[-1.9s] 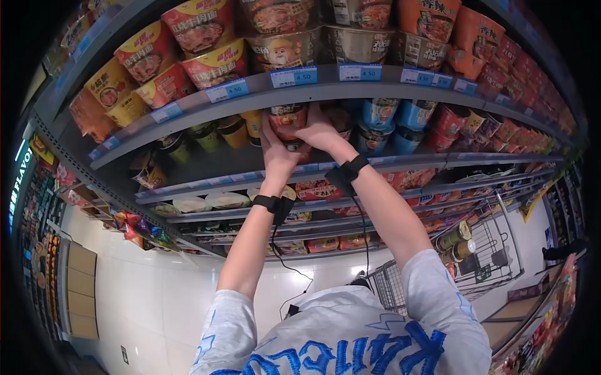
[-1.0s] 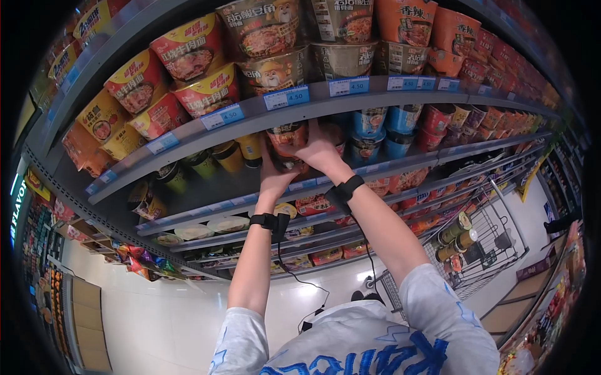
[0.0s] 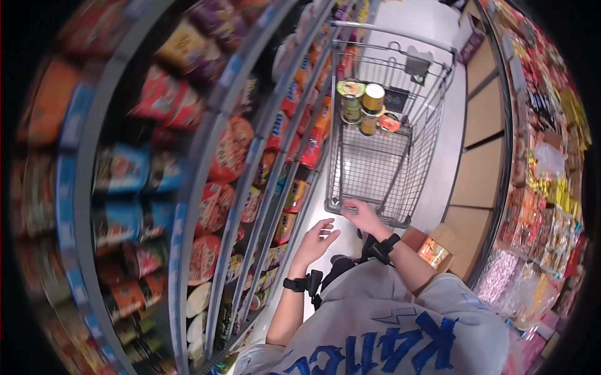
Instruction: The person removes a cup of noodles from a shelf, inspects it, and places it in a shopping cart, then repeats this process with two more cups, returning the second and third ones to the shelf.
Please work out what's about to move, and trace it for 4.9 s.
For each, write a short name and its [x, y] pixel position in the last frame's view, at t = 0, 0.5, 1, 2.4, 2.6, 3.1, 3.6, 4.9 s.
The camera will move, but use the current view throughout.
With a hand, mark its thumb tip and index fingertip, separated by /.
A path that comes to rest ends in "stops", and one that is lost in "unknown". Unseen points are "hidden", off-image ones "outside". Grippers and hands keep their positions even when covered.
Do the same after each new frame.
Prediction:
orange noodle cup with black rim: [388, 123] [388, 123] [389, 122] [231, 307] [222, 331] [215, 325] [206, 319] [219, 314]
left hand: [338, 234]/[332, 221] [380, 150]/[376, 152] [392, 127]/[384, 125] [234, 332]/[218, 316] [227, 351]/[204, 332] [218, 350]/[207, 324] [210, 346]/[199, 325] [219, 337]/[209, 318]
right hand: [343, 212]/[344, 201] [395, 137]/[400, 139] [394, 122]/[399, 117] [246, 325]/[222, 294] [230, 345]/[206, 308] [224, 341]/[205, 310] [230, 338]/[200, 308] [242, 336]/[212, 310]

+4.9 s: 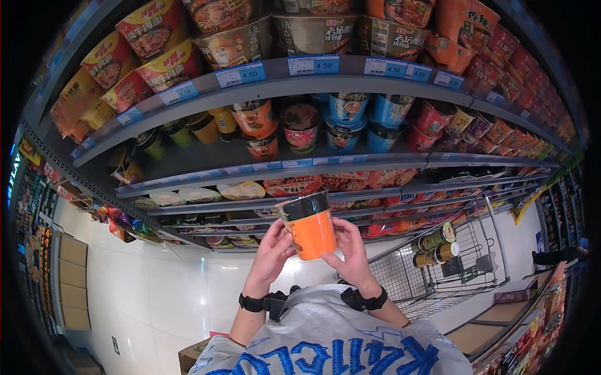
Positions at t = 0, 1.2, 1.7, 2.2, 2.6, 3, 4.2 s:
orange noodle cup with black rim: [309, 226] [312, 222] [316, 223] [316, 223] [316, 225] [308, 224] [302, 133]
left hand: [287, 235]/[288, 217] [295, 233]/[294, 212] [293, 231]/[289, 211] [302, 249]/[289, 215] [303, 247]/[281, 207] [281, 232]/[281, 216] [293, 161]/[276, 135]
right hand: [322, 257]/[335, 221] [329, 243]/[337, 207] [331, 236]/[336, 207] [333, 248]/[340, 219] [338, 245]/[342, 222] [338, 245]/[330, 213] [310, 167]/[332, 134]

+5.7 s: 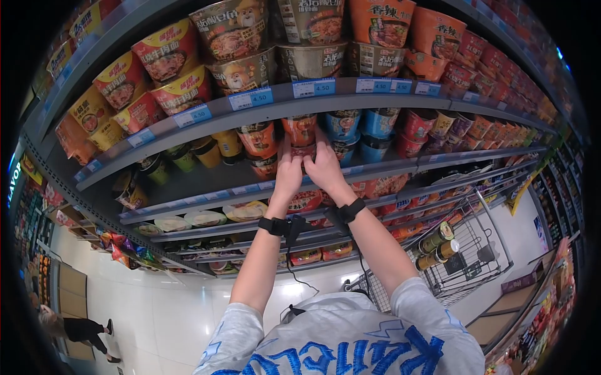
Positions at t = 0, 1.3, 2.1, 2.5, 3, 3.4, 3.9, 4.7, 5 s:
wire shopping cart: [437, 258] [437, 258] [428, 277] [410, 284] [386, 295] [364, 300] [354, 302] [378, 291] [378, 291]
yellow noodle cup with black rim: [448, 249] [448, 249] [448, 249] [448, 249] [448, 249] [448, 249] [448, 249] [448, 249] [400, 270]
left hand: [298, 154]/[286, 133] [367, 278]/[367, 268] [352, 289]/[362, 277] [334, 292]/[348, 280] [311, 294]/[322, 282] [293, 296]/[298, 287] [282, 295]/[286, 288] [384, 280]/[392, 272] [394, 280]/[406, 272]
right hand: [309, 154]/[318, 125] [383, 330]/[386, 329] [370, 340]/[384, 333] [352, 343]/[369, 338] [321, 348]/[341, 343] [291, 351]/[313, 348] [276, 347]/[300, 349] [379, 295]/[383, 294] [395, 282]/[406, 283]

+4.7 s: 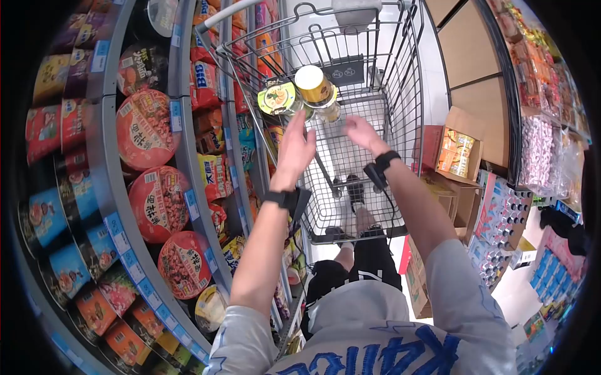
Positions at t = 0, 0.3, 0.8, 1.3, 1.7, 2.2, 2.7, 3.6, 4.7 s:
yellow noodle cup with black rim: [313, 85] [313, 79] [318, 86] [317, 149] [274, 292] [235, 364] [227, 373] [230, 368] [226, 365]
left hand: [313, 131]/[302, 110] [320, 104]/[312, 79] [330, 122]/[331, 102] [317, 231]/[294, 222] [251, 351]/[256, 333] outside/[228, 374] outside outside outside
right hand: [344, 128]/[345, 117] [327, 97]/[334, 75] [324, 101]/[327, 74] [323, 187]/[346, 153] [287, 336]/[290, 312] outside outside outside outside

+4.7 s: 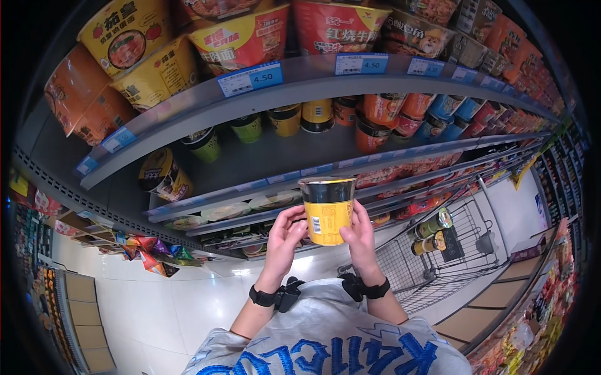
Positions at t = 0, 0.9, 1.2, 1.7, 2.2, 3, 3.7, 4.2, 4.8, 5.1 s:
yellow noodle cup with black rim: [329, 210] [330, 217] [326, 215] [317, 214] [326, 205] [333, 192] [332, 133] stops
left hand: [305, 224]/[302, 205] [317, 234]/[310, 207] [308, 240]/[302, 204] [302, 228]/[282, 189] [301, 213]/[302, 198] [309, 199]/[301, 180] [319, 152]/[303, 132] [316, 153]/[307, 130] [356, 222]/[361, 209] [405, 247]/[408, 239]
right hand: [340, 228]/[348, 197] [345, 230]/[341, 201] [347, 237]/[348, 199] [343, 220]/[346, 195] [341, 229]/[347, 197] [354, 209]/[358, 175] [343, 157]/[355, 132] [340, 156]/[353, 131] [369, 238]/[384, 223] [409, 263]/[420, 258]

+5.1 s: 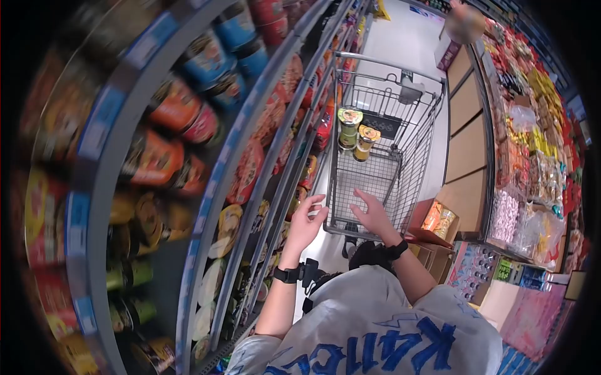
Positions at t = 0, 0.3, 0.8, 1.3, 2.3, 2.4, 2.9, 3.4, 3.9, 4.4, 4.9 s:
yellow noodle cup with black rim: [367, 137] [367, 137] [368, 137] [372, 148] [283, 261] [268, 273] [220, 303] [229, 293] [221, 300] [222, 298] [220, 293]
left hand: [327, 210]/[323, 198] [364, 173]/[360, 166] [375, 141]/[364, 137] [371, 155]/[361, 148] [276, 292]/[254, 271] [263, 306]/[237, 287] [225, 342]/[196, 325] [231, 336]/[205, 316] [229, 328]/[207, 311] [228, 335]/[200, 318] [223, 329]/[207, 311]
right hand: [352, 207]/[357, 189] [379, 168]/[383, 160] [378, 132]/[384, 135] [379, 147]/[382, 144] [290, 266]/[291, 254] [277, 285]/[275, 268] [240, 338]/[212, 300] [238, 314]/[218, 277] [233, 315]/[213, 290] [239, 322]/[218, 298] [236, 321]/[212, 281]

